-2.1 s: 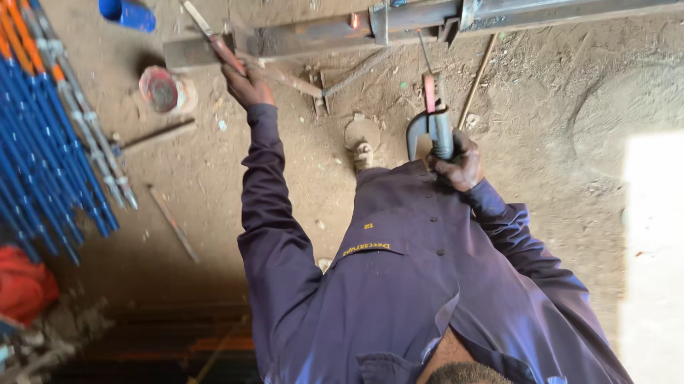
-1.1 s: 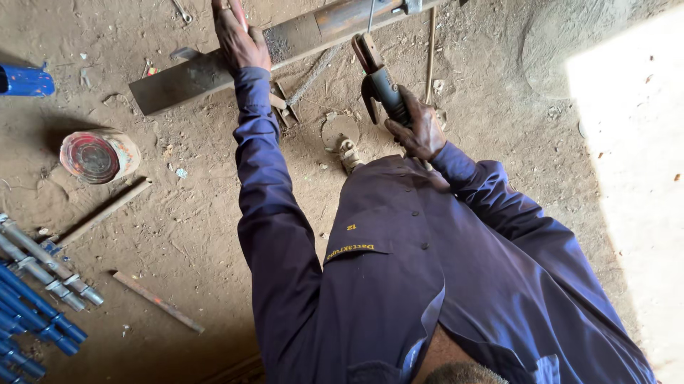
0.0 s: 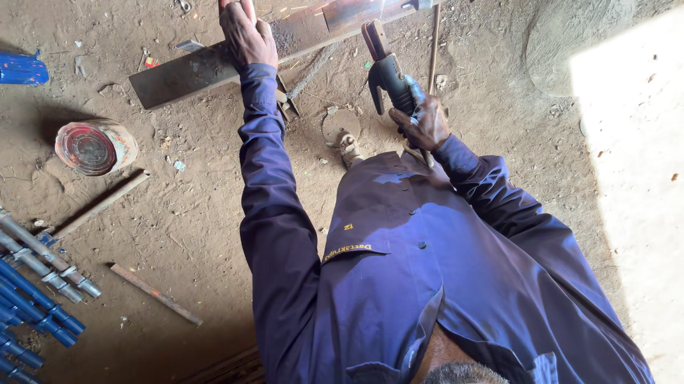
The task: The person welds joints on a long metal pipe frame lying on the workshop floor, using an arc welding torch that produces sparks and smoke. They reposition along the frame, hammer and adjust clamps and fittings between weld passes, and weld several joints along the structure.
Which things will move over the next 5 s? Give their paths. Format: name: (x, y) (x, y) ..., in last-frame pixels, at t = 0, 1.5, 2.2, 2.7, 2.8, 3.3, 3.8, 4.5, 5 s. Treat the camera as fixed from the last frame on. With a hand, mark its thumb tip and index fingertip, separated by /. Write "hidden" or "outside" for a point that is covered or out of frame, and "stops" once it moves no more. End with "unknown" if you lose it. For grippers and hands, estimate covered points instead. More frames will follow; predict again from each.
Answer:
welding electrode holder with red jaws: (389, 75) (388, 73) (379, 69) (377, 68) (376, 67) (378, 70) (378, 70) (397, 99) (428, 110)
red-handled pliers: (244, 6) outside outside outside outside outside outside outside (259, 67)
black welding cable: hidden (423, 152) (417, 150) (416, 151) (416, 150) (417, 151) (418, 152) (412, 161) (408, 156)
left hand: (258, 16)/(243, 9) (254, 4)/outside (249, 4)/(235, 1) (247, 4)/outside (247, 4)/outside (247, 5)/outside (246, 8)/outside (195, 10)/outside (286, 101)/(272, 82)
right hand: (393, 112)/(403, 75) (386, 104)/(392, 84) (377, 100)/(389, 78) (374, 98)/(394, 58) (377, 99)/(395, 61) (379, 100)/(394, 64) (382, 100)/(391, 67) (401, 134)/(416, 100) (421, 146)/(440, 117)

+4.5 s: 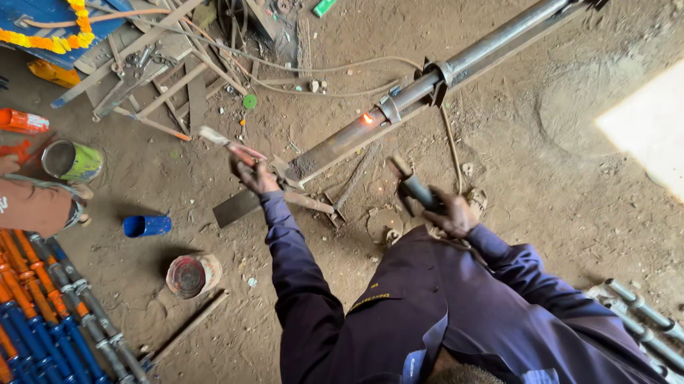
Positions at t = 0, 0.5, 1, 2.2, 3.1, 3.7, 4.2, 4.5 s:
welding electrode holder with red jaws: (415, 188) (440, 190) (465, 206) outside outside outside outside outside
red-handled pliers: (233, 147) (305, 187) hidden hidden hidden hidden hidden hidden
black welding cable: (444, 237) (436, 232) (491, 166) (591, 152) outside outside outside outside
left hand: (262, 161)/(240, 152) (326, 207)/(314, 195) (321, 169)/(305, 152) (606, 204)/(621, 189) (681, 96)/(671, 90) outside outside outside
right hand: (425, 214)/(431, 185) (446, 221)/(457, 194) (456, 237)/(470, 210) outside outside outside outside outside

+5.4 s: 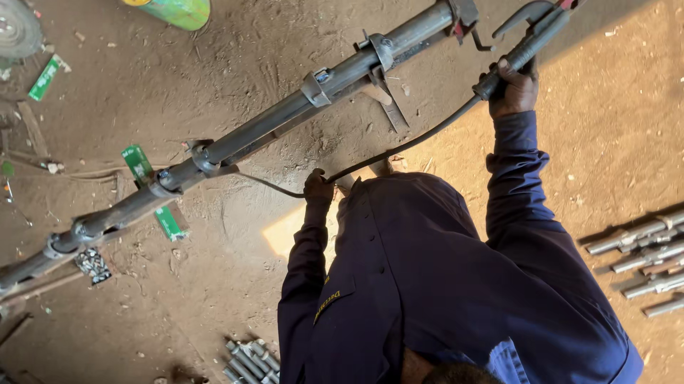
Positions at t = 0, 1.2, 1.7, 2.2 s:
welding electrode holder with red jaws: (531, 45) (484, 50) (459, 54) (428, 75)
black welding cable: (385, 155) (379, 108) (391, 88) (346, 116)
left hand: (333, 173)/(324, 168) (356, 217)/(341, 213) (342, 209)/(333, 205) (305, 256)/(296, 257)
right hand: (501, 63)/(519, 37) (449, 66)/(470, 33) (453, 64)/(464, 37) (330, 173)/(327, 163)

